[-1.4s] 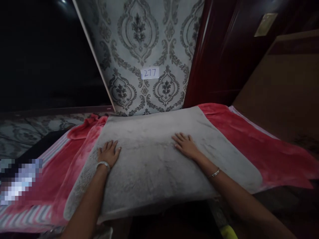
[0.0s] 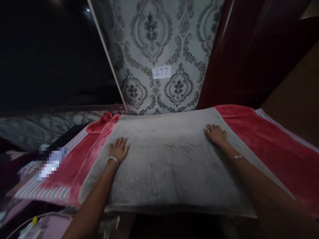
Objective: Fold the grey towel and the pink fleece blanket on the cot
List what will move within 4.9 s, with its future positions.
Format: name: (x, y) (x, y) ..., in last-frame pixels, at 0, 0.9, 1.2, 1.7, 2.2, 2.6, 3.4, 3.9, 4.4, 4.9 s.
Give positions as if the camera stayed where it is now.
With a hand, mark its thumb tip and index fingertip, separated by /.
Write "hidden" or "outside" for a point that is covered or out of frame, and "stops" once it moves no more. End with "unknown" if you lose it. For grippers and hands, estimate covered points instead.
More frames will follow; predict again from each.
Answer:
grey towel: (169, 149) (169, 149) (169, 149) (169, 149) (162, 167) (160, 172) (168, 159) stops
left hand: (128, 145)/(126, 138) (134, 134)/(135, 130) (131, 149)/(134, 141) (115, 146)/(118, 140) (88, 185)/(91, 180) (81, 201)/(80, 204) (112, 176)/(110, 164) (124, 174)/(121, 163) (123, 168)/(121, 158) (160, 151)/(161, 142)
right hand: (203, 130)/(204, 126) (146, 185)/(141, 171) (142, 187)/(137, 173) (121, 207)/(114, 190) unknown

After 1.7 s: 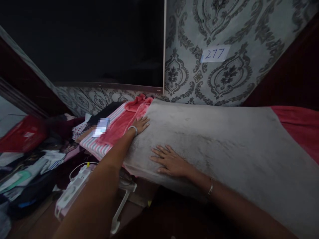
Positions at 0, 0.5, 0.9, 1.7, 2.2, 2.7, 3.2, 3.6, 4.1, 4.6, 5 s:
grey towel: (207, 143) (213, 149) (213, 152) (225, 143) stops
left hand: (148, 125)/(150, 120) (129, 149)/(131, 146) (124, 159)/(122, 161) (149, 147)/(147, 137) (157, 149)/(154, 139) (156, 143)/(154, 135) (193, 138)/(194, 130) (164, 119)/(163, 115) (155, 126)/(152, 121) (145, 123)/(144, 120) (146, 122)/(144, 119)

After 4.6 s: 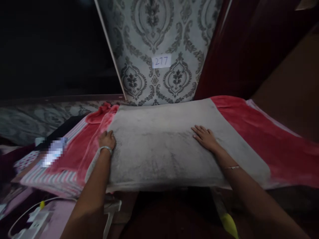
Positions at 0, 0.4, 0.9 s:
right hand: (194, 135)/(192, 129) (225, 135)/(227, 130) (228, 135)/(231, 130)

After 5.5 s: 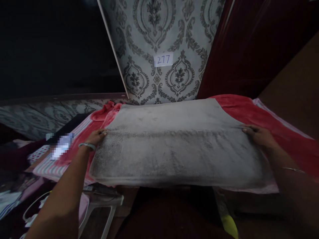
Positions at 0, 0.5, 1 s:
right hand: (242, 129)/(242, 130) (238, 133)/(236, 134) (239, 134)/(237, 134)

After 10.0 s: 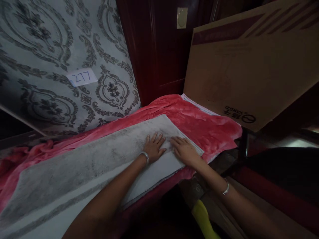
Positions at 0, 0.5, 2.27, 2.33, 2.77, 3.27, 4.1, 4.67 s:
grey towel: (110, 169) (110, 169) (110, 169) (110, 169) (110, 169) (110, 169) (45, 211) (35, 220)
left hand: (165, 149)/(165, 139) (160, 146)/(159, 136) (51, 175)/(49, 168) (52, 175)/(49, 167) (52, 201)/(53, 187) (27, 204)/(29, 203) outside outside
right hand: (173, 149)/(168, 142) (163, 140)/(159, 134) unknown

